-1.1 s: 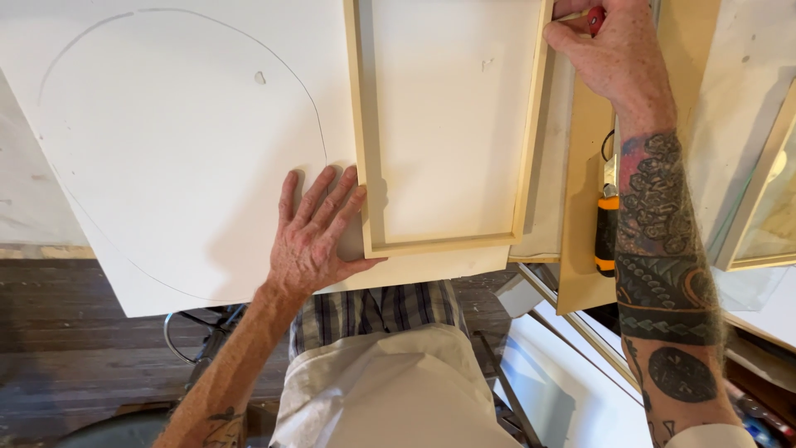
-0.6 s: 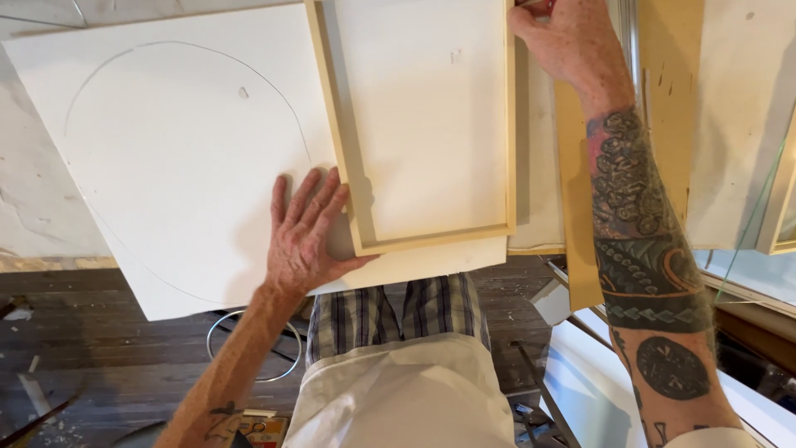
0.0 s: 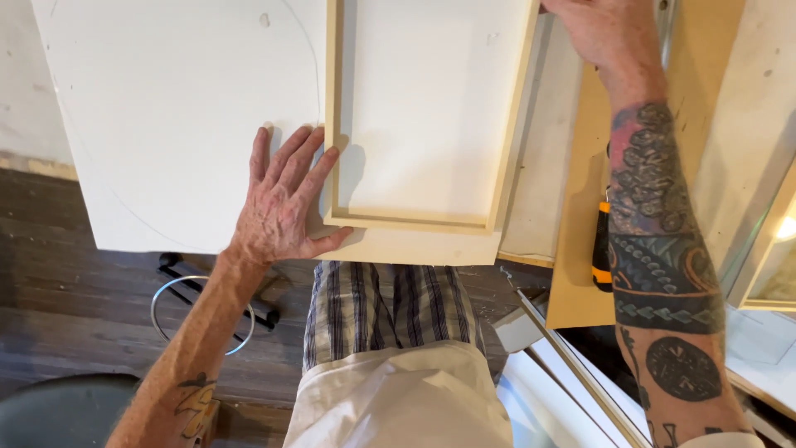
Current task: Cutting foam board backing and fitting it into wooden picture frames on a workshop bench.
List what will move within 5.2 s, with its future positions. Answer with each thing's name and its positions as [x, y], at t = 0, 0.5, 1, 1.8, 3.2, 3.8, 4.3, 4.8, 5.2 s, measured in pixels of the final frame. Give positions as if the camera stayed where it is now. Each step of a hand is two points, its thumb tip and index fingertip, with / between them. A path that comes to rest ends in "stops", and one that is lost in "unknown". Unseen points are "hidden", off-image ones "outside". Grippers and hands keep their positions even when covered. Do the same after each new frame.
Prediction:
light wooden picture frame: [429, 81] [436, 87] [449, 88] [443, 93] [331, 85] [422, 109] [426, 100] [454, 89] [446, 75]
small red pen-like tool: hidden outside outside outside outside [585, 23] [583, 15] outside outside
left hand: [358, 232]/[336, 150] [370, 236]/[346, 152] [376, 234]/[352, 152] [377, 233]/[344, 151] [269, 241]/[225, 158] [353, 240]/[314, 159] [352, 240]/[321, 159] [372, 227]/[350, 147] [369, 117]/[355, 39]
right hand: outside/[580, 9] outside outside outside outside [542, 16]/outside [539, 8]/outside outside outside

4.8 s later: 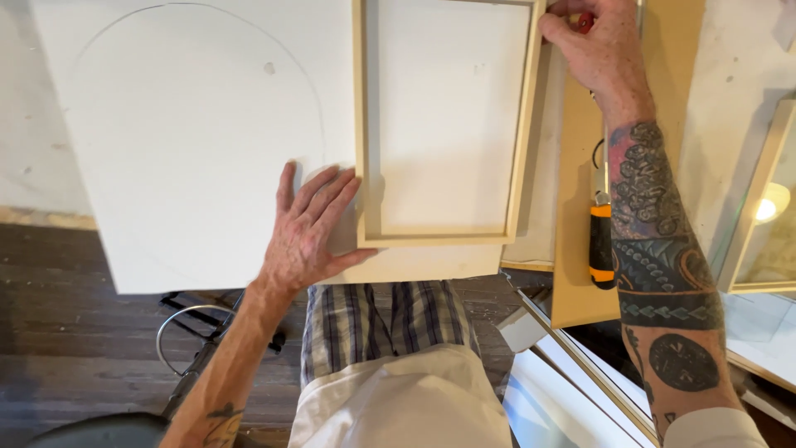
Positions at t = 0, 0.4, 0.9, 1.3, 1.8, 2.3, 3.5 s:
light wooden picture frame: [446, 118] [438, 106] [443, 95] [446, 102] [438, 100] [430, 113] [768, 298]
white foam board with drawn oval: [289, 131] [289, 131] [289, 131] [289, 131] [289, 131] [289, 131] [323, 9]
small red pen-like tool: [585, 22] [579, 26] [580, 30] [570, 103] [559, 109] hidden outside
left hand: [381, 249]/[356, 179] [372, 150]/[354, 82] [368, 134]/[358, 76] [373, 133]/[362, 73] [366, 129]/[357, 76] [365, 146]/[347, 88] unknown
right hand: [544, 24]/[548, 18] [550, 24]/[546, 15] [541, 31]/outside [535, 96]/[544, 55] [527, 99]/[531, 63] [504, 119]/[518, 103] outside

